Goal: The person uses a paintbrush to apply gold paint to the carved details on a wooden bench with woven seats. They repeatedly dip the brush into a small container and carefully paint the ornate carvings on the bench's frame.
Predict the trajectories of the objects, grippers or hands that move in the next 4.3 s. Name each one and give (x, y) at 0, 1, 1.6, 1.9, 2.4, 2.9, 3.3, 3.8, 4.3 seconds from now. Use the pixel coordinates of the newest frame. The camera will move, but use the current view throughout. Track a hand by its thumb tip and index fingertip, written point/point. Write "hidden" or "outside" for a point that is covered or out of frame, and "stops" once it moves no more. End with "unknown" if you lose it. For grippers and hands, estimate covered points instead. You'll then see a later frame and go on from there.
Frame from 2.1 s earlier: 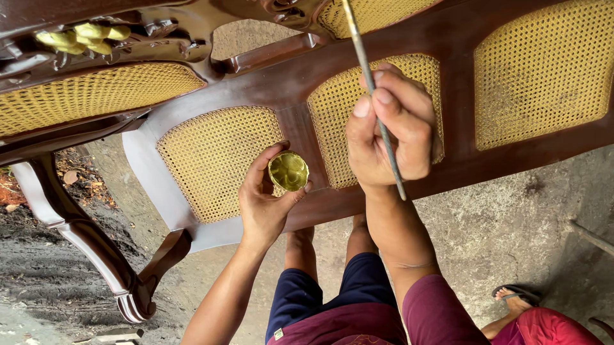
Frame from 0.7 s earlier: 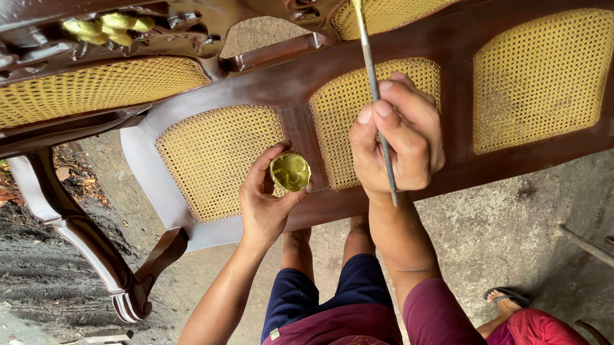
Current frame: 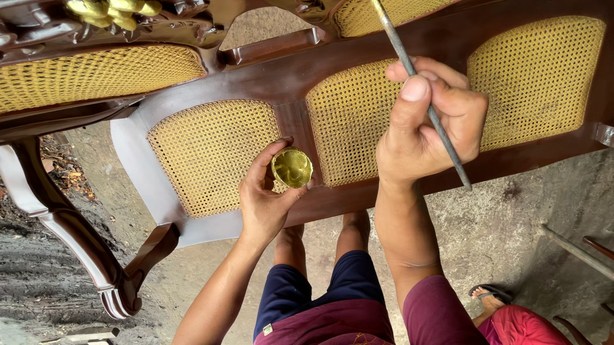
thin gray paintbrush: (418, 84) (436, 85) (441, 88) (438, 85) (439, 93) (420, 85) (411, 82) (389, 88) (382, 83)
right hand: (418, 85)/(427, 90) (431, 77)/(446, 82) (434, 81)/(451, 84) (429, 74)/(441, 81) (442, 97)/(458, 96) (418, 95)/(437, 90) (406, 107)/(426, 95) (383, 99)/(396, 98) (376, 93)/(387, 91)

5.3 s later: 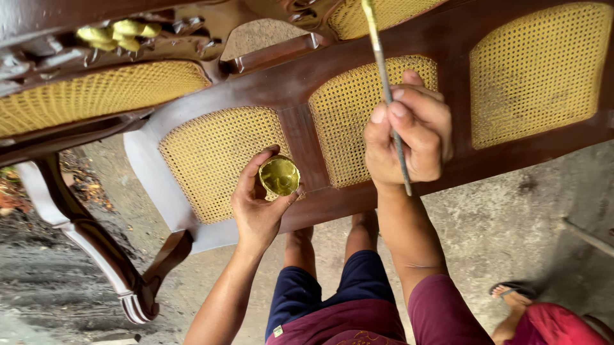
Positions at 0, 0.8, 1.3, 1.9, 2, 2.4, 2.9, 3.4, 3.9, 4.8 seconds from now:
thin gray paintbrush: (387, 91) (373, 89) (362, 93) (373, 92) (373, 90) (380, 97) (395, 92) (469, 237) outside outside
small gold paint container: (279, 176) (279, 180) (274, 185) (272, 186) (272, 186) (271, 187) (272, 187) (308, 231) outside outside
left hand: (300, 188)/(271, 151) (303, 192)/(273, 154) (297, 197)/(267, 160) (296, 198)/(267, 162) (296, 198)/(267, 162) (294, 199)/(266, 162) (295, 200)/(265, 164) (327, 247)/(303, 209) outside outside
right hand: (376, 104)/(391, 102) (364, 98)/(381, 95) (360, 100)/(375, 100) (375, 95)/(381, 101) (376, 95)/(382, 101) (380, 96)/(385, 103) (393, 91)/(404, 96) (482, 241)/(481, 231) outside outside

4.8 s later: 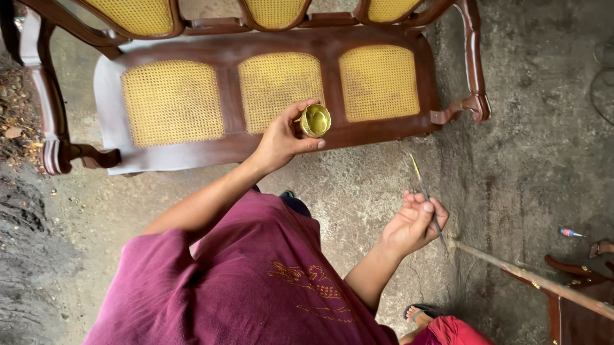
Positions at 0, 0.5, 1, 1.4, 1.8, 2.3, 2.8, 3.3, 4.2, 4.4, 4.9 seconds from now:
thin gray paintbrush: (429, 202) (355, 55) outside outside outside outside outside outside outside stops
small gold paint container: (315, 121) (265, 22) outside outside outside outside outside outside stops
left hand: (322, 143)/(318, 101) (273, 45)/(265, 3) (282, 2)/outside outside outside outside outside outside stops
right hand: (428, 206)/(434, 203) (354, 60)/(365, 55) outside outside outside outside outside outside outside stops

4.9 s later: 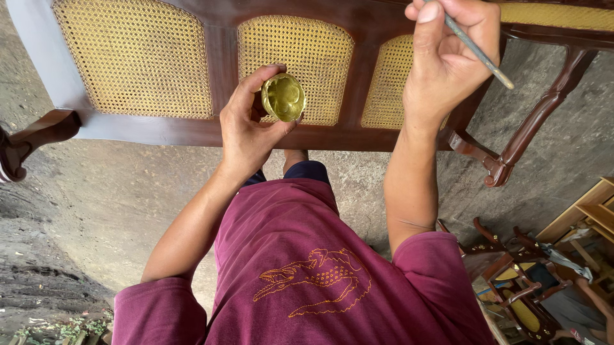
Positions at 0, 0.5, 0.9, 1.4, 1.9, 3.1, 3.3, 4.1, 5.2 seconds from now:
thin gray paintbrush: (445, 16) (440, 18) (438, 26) (428, 35) (425, 35) (378, 161) (405, 137) (416, 45) (421, 62)
small gold paint container: (283, 98) (282, 97) (282, 98) (283, 99) (281, 99) (311, 106) (308, 105) (278, 95) (271, 96)
left hand: (298, 117)/(276, 66) (299, 117)/(277, 66) (299, 116)/(277, 66) (300, 117)/(278, 67) (300, 119)/(277, 68) (319, 122)/(303, 74) (317, 122)/(299, 73) (297, 115)/(272, 62) (289, 115)/(267, 67)
right hand: (426, 2)/(439, 1) (425, 6)/(436, 7) (425, 9)/(434, 12) (416, 16)/(422, 22) (416, 15)/(418, 21) (365, 147)/(378, 148) (398, 130)/(403, 133) (412, 39)/(417, 44) (410, 47)/(418, 44)

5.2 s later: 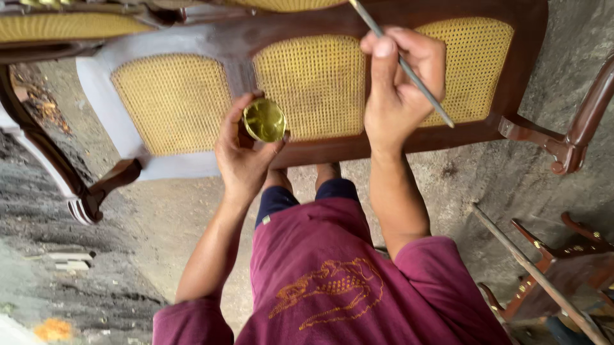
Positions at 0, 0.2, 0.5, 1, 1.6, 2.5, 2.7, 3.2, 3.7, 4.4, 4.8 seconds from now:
thin gray paintbrush: (397, 58) (392, 59) (374, 59) (359, 51) (304, 145) (335, 114) (340, 113) (354, 110) (335, 63) (329, 56) (330, 55)
small gold paint container: (264, 120) (272, 119) (266, 125) (253, 122) (262, 89) (260, 91) (258, 86) (269, 76) (260, 93) (255, 97) (255, 98)
left hand: (286, 135)/(254, 95) (287, 136)/(261, 99) (277, 136)/(259, 103) (262, 135)/(247, 103) (272, 105)/(253, 65) (270, 107)/(248, 65) (270, 103)/(248, 60) (279, 97)/(254, 47) (272, 108)/(252, 68) (266, 113)/(247, 74) (267, 113)/(247, 75)
right hand: (380, 45)/(390, 40) (378, 57)/(391, 49) (359, 43)/(373, 36) (351, 42)/(364, 35) (294, 137)/(306, 131) (333, 113)/(337, 112) (340, 112)/(343, 111) (352, 112)/(363, 109) (328, 59)/(344, 57) (322, 52)/(336, 52) (324, 52)/(339, 53)

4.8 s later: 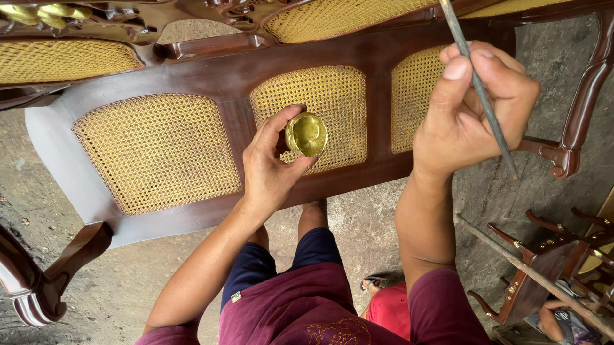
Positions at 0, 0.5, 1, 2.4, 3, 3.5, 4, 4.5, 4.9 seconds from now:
thin gray paintbrush: (471, 69) (468, 77) (479, 72) (465, 83) (467, 79) (466, 85) (462, 89) (453, 174) (447, 186)
small gold paint container: (306, 134) (304, 134) (304, 134) (304, 135) (305, 133) (305, 135) (308, 135) (350, 122) (373, 133)
left hand: (317, 151)/(300, 107) (315, 150)/(298, 106) (316, 150)/(299, 106) (316, 150)/(297, 107) (317, 150)/(299, 106) (317, 150)/(299, 107) (318, 150)/(303, 107) (355, 139)/(345, 96) (377, 148)/(371, 106)
right hand: (468, 65)/(481, 66) (463, 66)/(476, 67) (473, 66)/(488, 67) (460, 74)/(473, 75) (464, 70)/(474, 71) (461, 83)/(476, 81) (457, 87)/(471, 85) (444, 172)/(457, 161) (429, 174)/(445, 171)

